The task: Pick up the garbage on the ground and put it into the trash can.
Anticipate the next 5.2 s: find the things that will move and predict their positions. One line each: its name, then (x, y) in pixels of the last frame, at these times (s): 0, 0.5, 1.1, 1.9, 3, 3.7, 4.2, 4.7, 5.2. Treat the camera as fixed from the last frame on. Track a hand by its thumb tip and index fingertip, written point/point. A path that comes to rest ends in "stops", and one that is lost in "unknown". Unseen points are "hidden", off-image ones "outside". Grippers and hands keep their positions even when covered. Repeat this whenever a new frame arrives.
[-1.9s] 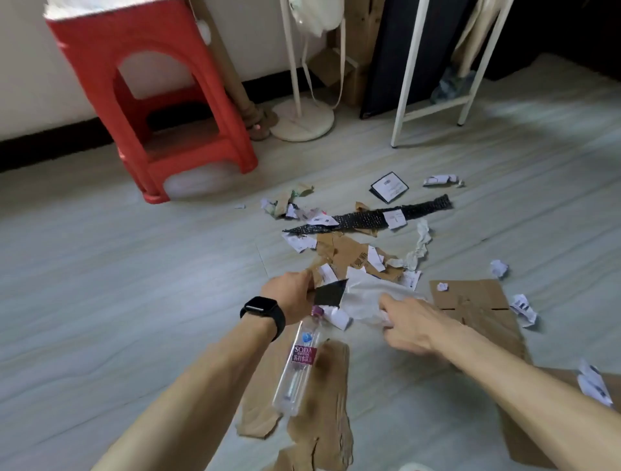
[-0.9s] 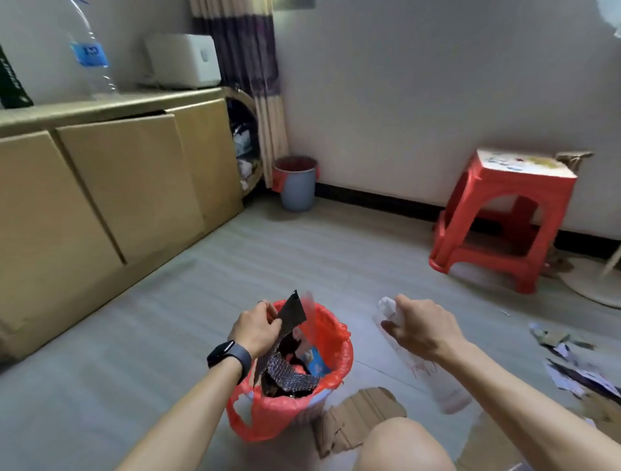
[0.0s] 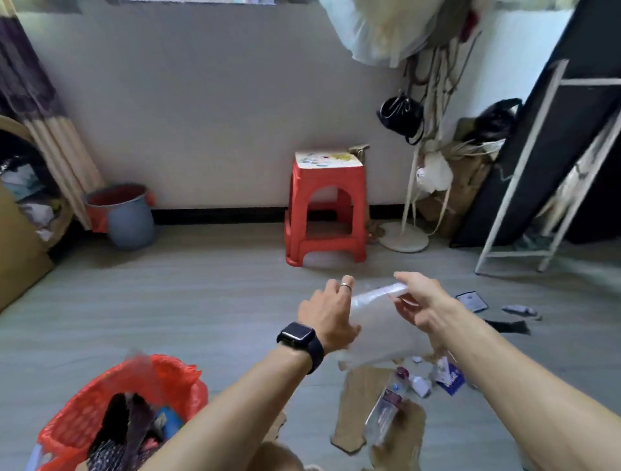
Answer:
white plastic bag with red print: (380, 327) (443, 359) (418, 381) (401, 390) (413, 366) (404, 360) (401, 370) (412, 365) (408, 360)
left hand: (363, 322)/(351, 282) (404, 326)/(408, 305) (375, 328)/(383, 323) (357, 318)/(366, 313) (373, 320)/(373, 317) (352, 311)/(370, 307) (357, 330)/(361, 317) (369, 326)/(370, 327) (364, 325)/(361, 314)
right hand: (394, 276)/(396, 279) (462, 315)/(460, 312) (438, 330)/(442, 320) (449, 318)/(442, 311) (452, 322)/(455, 309) (450, 327)/(444, 323) (453, 332)/(445, 322) (445, 322)/(445, 320) (449, 335)/(444, 324)

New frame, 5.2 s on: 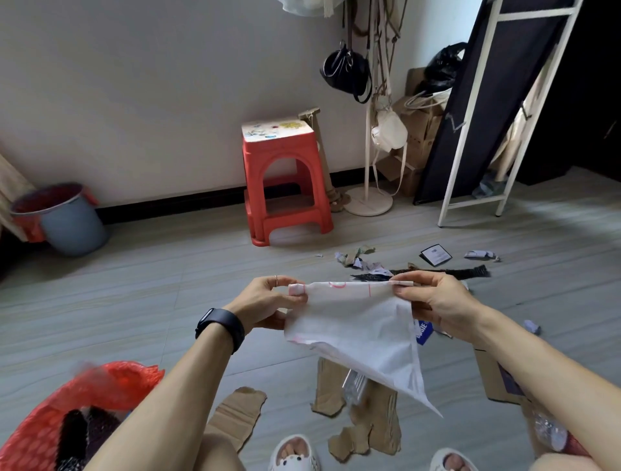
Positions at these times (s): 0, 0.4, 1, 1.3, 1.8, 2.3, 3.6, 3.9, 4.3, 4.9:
white plastic bag with red print: (357, 325) (362, 307) (357, 294) (363, 304) (359, 301) (355, 282) (349, 294) (345, 294) (315, 286) (133, 348)
left hand: (309, 299)/(307, 288) (299, 302)/(312, 284) (305, 294)/(304, 284) (307, 303)/(314, 299) (310, 307)/(309, 286) (303, 289)/(315, 269) (303, 282)/(307, 291) (296, 294)/(300, 286) (272, 301)/(275, 282) (95, 409)/(106, 398)
right hand: (395, 294)/(390, 284) (408, 282)/(395, 277) (404, 283)/(400, 277) (408, 281)/(401, 277) (396, 285)/(395, 269) (403, 277)/(399, 269) (397, 272)/(395, 281) (389, 283)/(380, 288) (368, 284)/(362, 273) (222, 309)/(202, 307)

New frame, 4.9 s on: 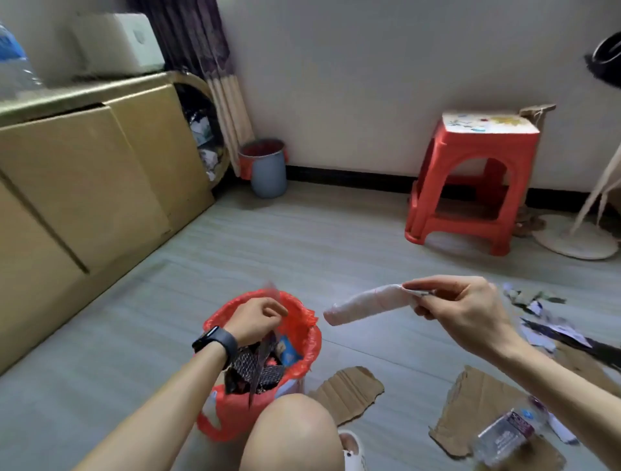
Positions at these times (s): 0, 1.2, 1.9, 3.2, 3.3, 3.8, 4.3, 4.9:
white plastic bag with red print: (372, 302) (284, 341) (287, 314) stops
left hand: (277, 324)/(287, 321) (254, 353)/(254, 341) (426, 295)/(437, 277) outside outside outside outside outside
right hand: (420, 297)/(405, 287) (289, 334)/(289, 325) (492, 326)/(480, 312) outside outside outside outside outside

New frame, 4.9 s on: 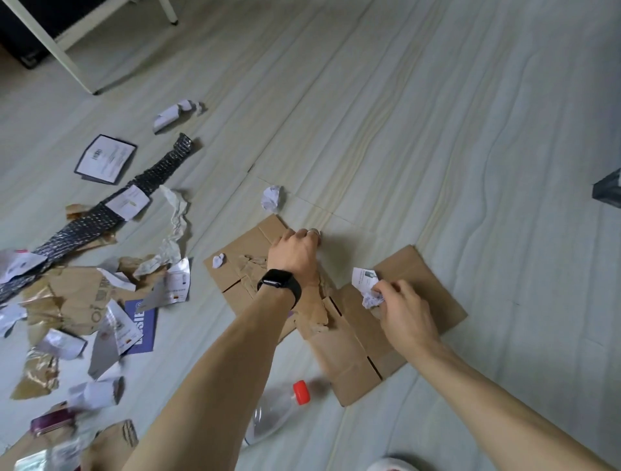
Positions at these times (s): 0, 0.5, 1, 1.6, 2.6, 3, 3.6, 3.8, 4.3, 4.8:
crumpled printed white paper: (367, 286) (282, 196) (240, 206) (124, 276) hidden hidden hidden hidden hidden hidden
crumpled white label: (316, 236) (215, 266) (214, 264) outside hidden hidden hidden hidden hidden hidden
left hand: (308, 251)/(316, 237) (219, 266)/(220, 270) (204, 270)/(212, 256) outside/(5, 385) unknown
right hand: (382, 306)/(376, 293) (291, 204)/(293, 205) (251, 209)/(254, 207) (135, 290)/(133, 288) unknown

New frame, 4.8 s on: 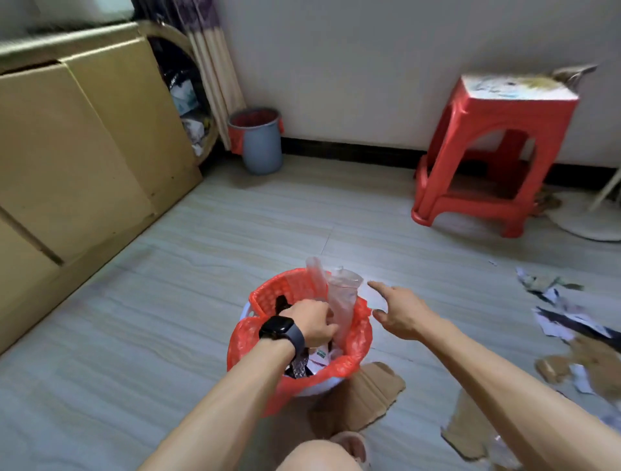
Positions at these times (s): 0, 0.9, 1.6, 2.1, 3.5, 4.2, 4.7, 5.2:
trash basket with red liner: (301, 337) (301, 337) (301, 337) (301, 337) (301, 337) (301, 337) (301, 337) (324, 328)
curled white paper scrap: (593, 427) (593, 427) (597, 433) hidden (527, 335) (306, 296) hidden hidden
folded white paper tag: outside outside outside outside outside (443, 290) (335, 330) (349, 339)
blue BOSIE tag: outside outside outside outside outside (432, 312) (421, 302) (414, 295)
small white label scrap: (588, 379) (588, 379) (588, 379) (588, 379) (532, 324) hidden hidden hidden
left hand: (337, 324)/(330, 323) outside (593, 426)/(600, 414) (589, 390)/(577, 381) (532, 317)/(528, 314) (311, 292)/(300, 289) (286, 320)/(279, 310) (288, 346)/(286, 311)
right hand: (374, 307)/(369, 279) outside outside outside outside (458, 291)/(477, 312) (355, 319)/(334, 304) (382, 337)/(385, 311)

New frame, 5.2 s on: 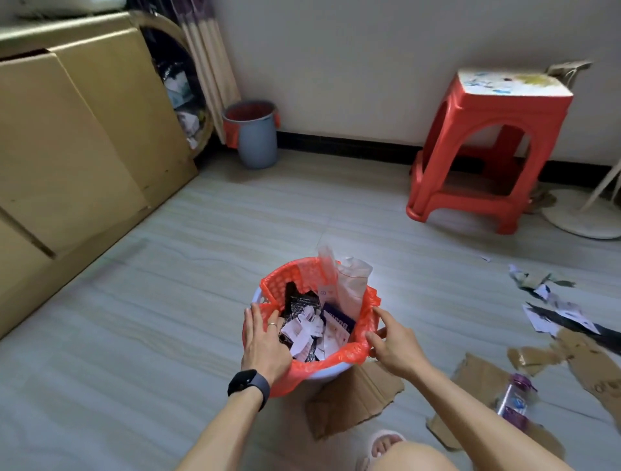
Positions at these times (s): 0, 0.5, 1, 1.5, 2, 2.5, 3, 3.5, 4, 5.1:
trash basket with red liner: (312, 325) (368, 297) (341, 295) stops
torn printed cardboard with tape: (592, 369) (592, 369) (613, 366) outside (571, 376) (596, 400) stops
torn white paper scrap: (541, 320) (541, 320) (541, 320) (541, 320) (541, 320) (541, 329) (498, 291) (498, 289) (506, 275) (528, 306)
white paper scrap with red mark: (577, 319) (577, 319) (577, 319) (577, 319) (577, 319) (572, 311) (567, 304) (530, 296) hidden hidden
crumpled tape and paper wad: (534, 282) (534, 282) (534, 282) (534, 282) (534, 282) (534, 282) (534, 282) (553, 290) (561, 327) outside
left hand: (274, 343)/(273, 307) (343, 304)/(339, 275) (524, 325)/(521, 286) (602, 365)/(607, 331) (537, 334)/(544, 323) (522, 324)/(525, 329) (481, 287)/(488, 284) (481, 282)/(485, 279) (495, 273)/(493, 272) (518, 305)/(519, 307)
right hand: (367, 333)/(370, 308) (437, 305)/(439, 291) (582, 361)/(572, 346) outside (597, 350)/(604, 342) (566, 314)/(571, 303) (572, 302)/(570, 303) (543, 295)/(541, 296) (573, 344)/(564, 330) outside

